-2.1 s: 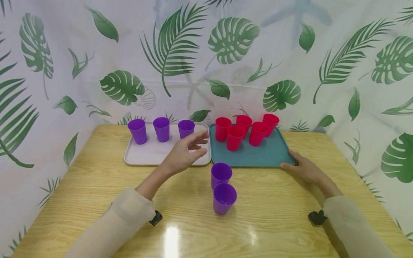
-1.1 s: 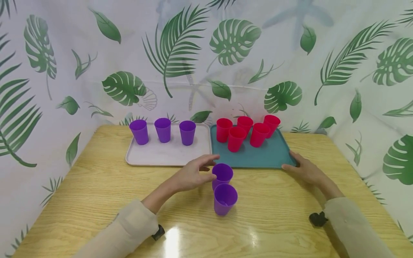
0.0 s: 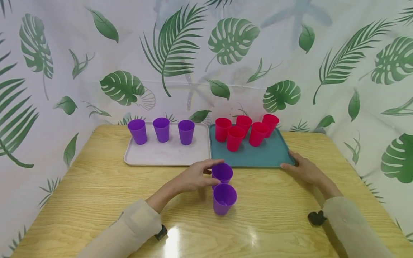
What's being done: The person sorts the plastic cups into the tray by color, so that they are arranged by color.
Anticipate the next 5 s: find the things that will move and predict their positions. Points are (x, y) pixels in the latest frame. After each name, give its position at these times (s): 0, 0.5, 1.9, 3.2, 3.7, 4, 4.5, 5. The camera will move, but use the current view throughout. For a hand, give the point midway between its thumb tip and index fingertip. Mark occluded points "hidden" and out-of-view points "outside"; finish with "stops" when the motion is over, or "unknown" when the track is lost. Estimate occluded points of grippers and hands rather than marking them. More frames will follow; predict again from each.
purple plastic cup: (221, 176) (220, 174) (176, 156) (138, 146) stops
left hand: (227, 167) (227, 166) (186, 147) (149, 137) (148, 137) (146, 135) (135, 119) (155, 125)

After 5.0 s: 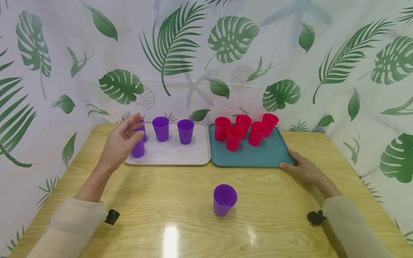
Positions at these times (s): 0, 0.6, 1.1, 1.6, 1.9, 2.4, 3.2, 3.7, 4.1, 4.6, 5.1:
purple plastic cup: (225, 199) (225, 199) (225, 199) (225, 199) (225, 199) (225, 199) (224, 199) (220, 194) (206, 180) (183, 162) (169, 147)
left hand: (154, 124) (188, 145) (209, 161) (222, 177) (226, 182) (228, 187) (232, 189) (227, 183) (215, 170) (193, 153) (179, 139)

